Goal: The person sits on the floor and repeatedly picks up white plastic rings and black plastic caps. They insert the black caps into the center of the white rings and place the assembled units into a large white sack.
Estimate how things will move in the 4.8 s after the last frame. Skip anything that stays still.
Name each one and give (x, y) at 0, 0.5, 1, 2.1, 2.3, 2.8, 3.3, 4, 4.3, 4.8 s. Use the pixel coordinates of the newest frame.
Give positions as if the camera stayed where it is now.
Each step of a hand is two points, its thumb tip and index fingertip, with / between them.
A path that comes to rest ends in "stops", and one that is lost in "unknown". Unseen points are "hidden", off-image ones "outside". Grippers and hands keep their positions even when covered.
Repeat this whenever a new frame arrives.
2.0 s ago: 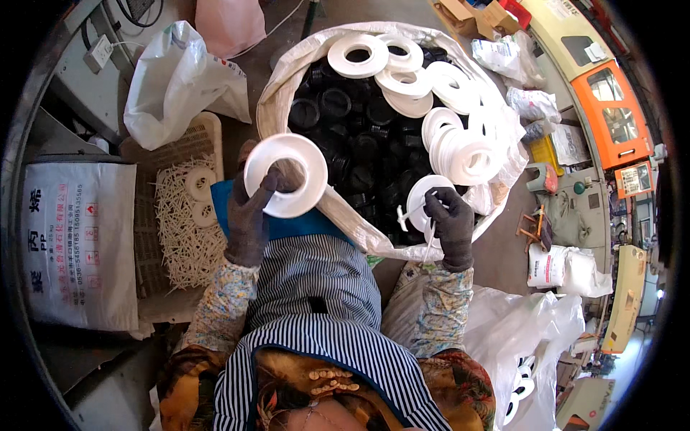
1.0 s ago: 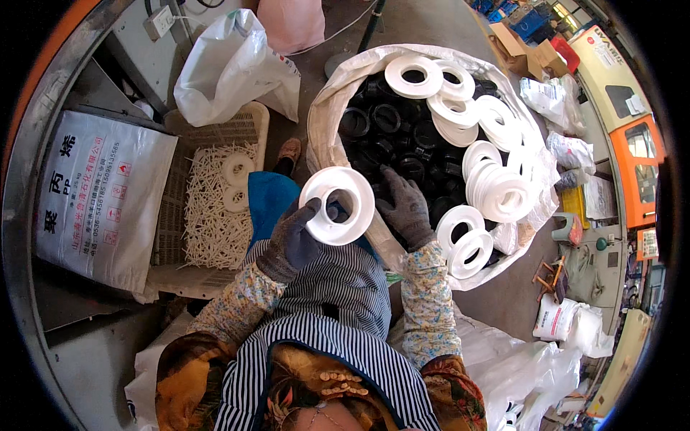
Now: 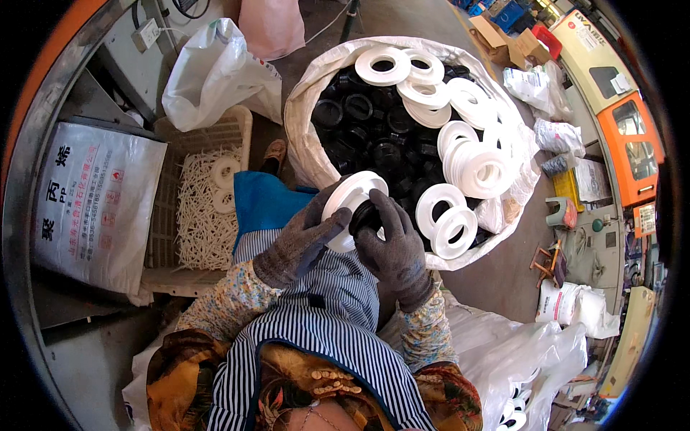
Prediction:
white plastic ring: (354, 209) (355, 210) (352, 209) (350, 208) (352, 209) (353, 211) (356, 195) (346, 211) (356, 201) (340, 224)
black plastic cap: (368, 220) (364, 221) (364, 216) (360, 218) (365, 219) (364, 219) (365, 212) (352, 225) (366, 216) (350, 237)
left hand: (347, 227)/(346, 189) (340, 227)/(349, 194) (340, 223)/(356, 198) (337, 232)/(361, 197) (336, 229)/(360, 206) (347, 224)/(358, 191) (352, 210)/(343, 167) (333, 236)/(348, 198) (347, 236)/(339, 181) (351, 265)/(341, 201)
right hand: (363, 242)/(363, 229) (359, 244)/(363, 203) (362, 240)/(353, 207) (357, 238)/(350, 204) (366, 236)/(346, 216) (370, 235)/(345, 224) (343, 237)/(390, 189) (353, 243)/(344, 216) (340, 239)/(390, 188) (340, 263)/(360, 207)

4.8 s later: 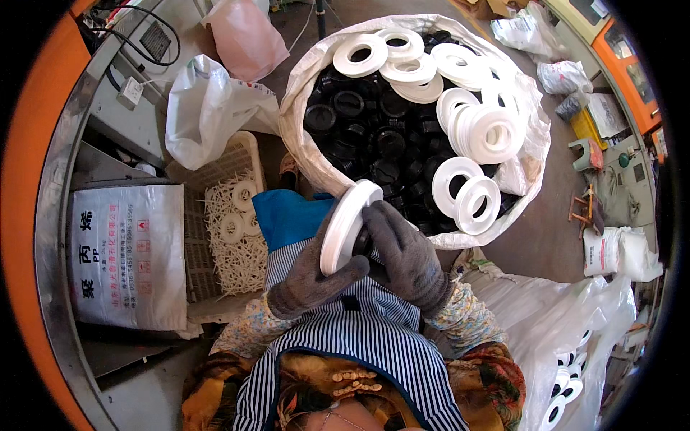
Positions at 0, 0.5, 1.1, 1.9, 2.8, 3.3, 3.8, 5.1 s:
white plastic ring: (349, 226) (357, 217) (367, 225) (575, 419) hidden hidden hidden hidden
black plastic cap: (363, 237) (374, 225) (369, 209) (576, 420) hidden hidden hidden hidden
white plastic ring: (478, 205) (478, 205) (478, 205) (480, 204) (408, 187) (410, 189) (387, 194) (379, 194)
black plastic cap: hidden hidden hidden hidden hidden (419, 195) (403, 192) (401, 202)
left hand: (367, 266)/(347, 203) (360, 234)/(343, 193) (334, 204)/(371, 200) (462, 228)/(477, 202) (381, 189)/(394, 178) (398, 231)/(398, 201) (372, 196)/(382, 177) (380, 226)/(390, 198)
right hand: (361, 263)/(365, 206) (395, 229)/(391, 207) (398, 241)/(412, 207) (490, 250)/(492, 227) (499, 208)/(503, 198) (410, 215)/(432, 187) (394, 211)/(419, 179) (392, 225)/(404, 174)

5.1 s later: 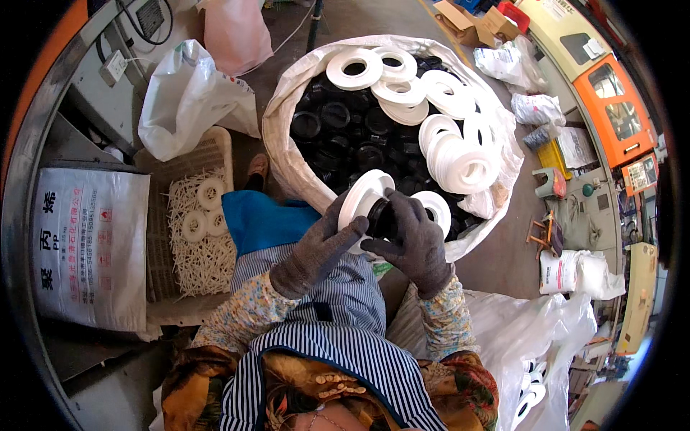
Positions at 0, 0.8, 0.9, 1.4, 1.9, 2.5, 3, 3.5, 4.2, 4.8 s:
white plastic ring: (365, 210) (378, 229) (379, 231) (380, 231) (371, 228) (380, 238) (410, 229) (484, 336) (520, 404) (571, 333)
black plastic cap: (382, 219) (388, 236) (387, 236) (386, 239) (378, 233) (380, 241) hidden hidden hidden (570, 331)
left hand: (361, 240)/(375, 214) (361, 260)/(376, 226) (364, 262)/(376, 226) (357, 250)/(367, 220) (356, 239)/(357, 209) (354, 250)/(376, 234) (375, 223)/(369, 197) (346, 101)/(346, 75) (385, 155)/(403, 135) (342, 183)/(357, 157)
right hand: (370, 239)/(388, 192) (375, 253)/(398, 206) (377, 255)/(397, 208) (370, 261)/(395, 215) (366, 254)/(389, 209) (390, 244)/(419, 207) (402, 237)/(420, 210) (384, 247)/(376, 217) (516, 404)/(525, 399) (582, 346)/(594, 338)

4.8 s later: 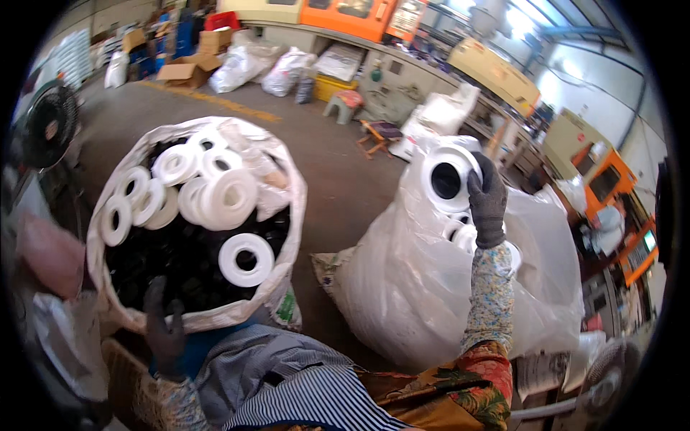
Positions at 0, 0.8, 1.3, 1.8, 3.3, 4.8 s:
white plastic ring: (450, 179) (171, 298) (176, 303) (172, 313) (177, 324) (238, 273)
black plastic cap: (445, 180) (165, 288) (179, 288) (187, 294) (185, 315) (234, 274)
left hand: (173, 303)/(162, 280) (155, 298)/(167, 279) (161, 312)/(162, 287) (194, 316)/(155, 301) (200, 330)/(157, 304) (190, 319)/(179, 301)
right hand: (470, 174)/(473, 156) (171, 267)/(163, 256) (175, 298)/(170, 275) (197, 314)/(177, 279) (203, 336)/(167, 295) (253, 271)/(238, 253)

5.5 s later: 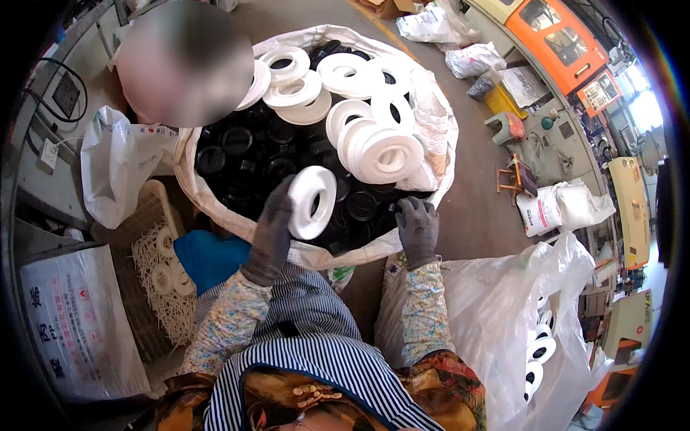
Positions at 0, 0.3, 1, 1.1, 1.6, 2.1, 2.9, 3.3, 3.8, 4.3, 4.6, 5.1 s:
white plastic ring: (310, 203) (289, 212) (288, 246) (293, 249) (293, 254) (294, 254) (300, 241) (576, 321) hidden hidden hidden hidden
black plastic cap: hidden hidden (308, 249) (312, 252) (311, 255) (313, 255) (323, 241) (570, 322) hidden hidden hidden hidden
white plastic ring: (390, 157) (390, 157) (390, 157) (390, 157) (390, 157) (390, 157) (390, 157) (390, 157) (394, 158) (288, 157) (288, 219) (283, 237)
black plastic cap: hidden hidden hidden hidden hidden hidden hidden hidden hidden (386, 209) (305, 224) (299, 243)
left hand: (290, 199)/(293, 179) (293, 229)/(279, 197) (283, 227)/(299, 212) (292, 238)/(299, 214) (291, 238)/(298, 214) (298, 250)/(299, 215) (306, 256)/(298, 215) (331, 250)/(328, 217) (387, 184)/(411, 168) (296, 160)/(290, 141) (288, 244)/(280, 209) (286, 268)/(285, 226)
right hand: (401, 211)/(403, 201) (408, 205)/(410, 198) (310, 271)/(302, 217) (310, 274)/(299, 223) (319, 281)/(305, 228) (318, 277)/(306, 227) (313, 251)/(315, 224) (503, 308)/(498, 269) (354, 219)/(367, 197) (369, 218)/(397, 192) (301, 247)/(308, 192) (306, 261)/(293, 218)

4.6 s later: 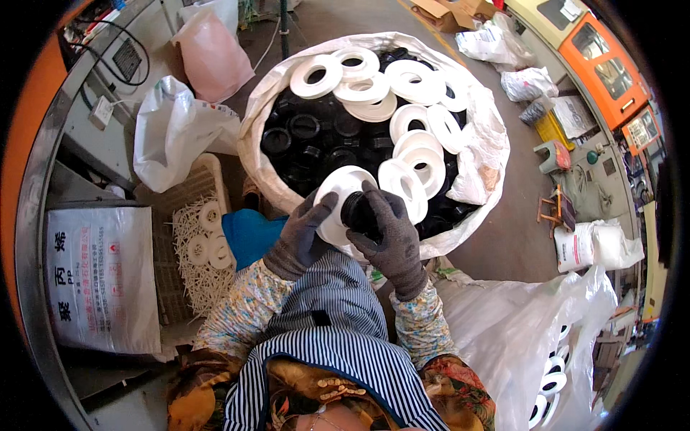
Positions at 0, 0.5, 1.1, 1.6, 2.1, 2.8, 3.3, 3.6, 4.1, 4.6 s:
white plastic ring: (346, 205) (341, 220) (337, 219) (342, 230) (599, 355) hidden hidden hidden hidden hidden
black plastic cap: (361, 212) (353, 229) (351, 222) (354, 236) (598, 355) hidden hidden hidden hidden hidden
white plastic ring: (403, 191) (403, 191) (403, 191) (403, 191) (391, 219) (378, 216) (356, 228) (346, 231) (340, 224) (360, 230)
black plastic cap: hidden hidden hidden hidden hidden (393, 221) (370, 233) (363, 237) (354, 229) (370, 235)
left hand: (340, 230)/(340, 194) (333, 253)/(343, 210) (333, 243)/(339, 205) (345, 255)/(343, 208) (382, 229)/(378, 195) (371, 204)/(370, 188) (356, 216)/(359, 195) (350, 227)/(353, 195) (345, 230)/(352, 198) (359, 222)/(361, 197)
right hand: (353, 234)/(370, 182) (355, 249)/(352, 204) (351, 246)/(380, 197) (369, 241)/(405, 196) (499, 256)/(501, 211) (410, 211)/(411, 198) (362, 254)/(374, 201) (361, 256)/(361, 209) (358, 252)/(385, 204) (374, 257)/(395, 209)

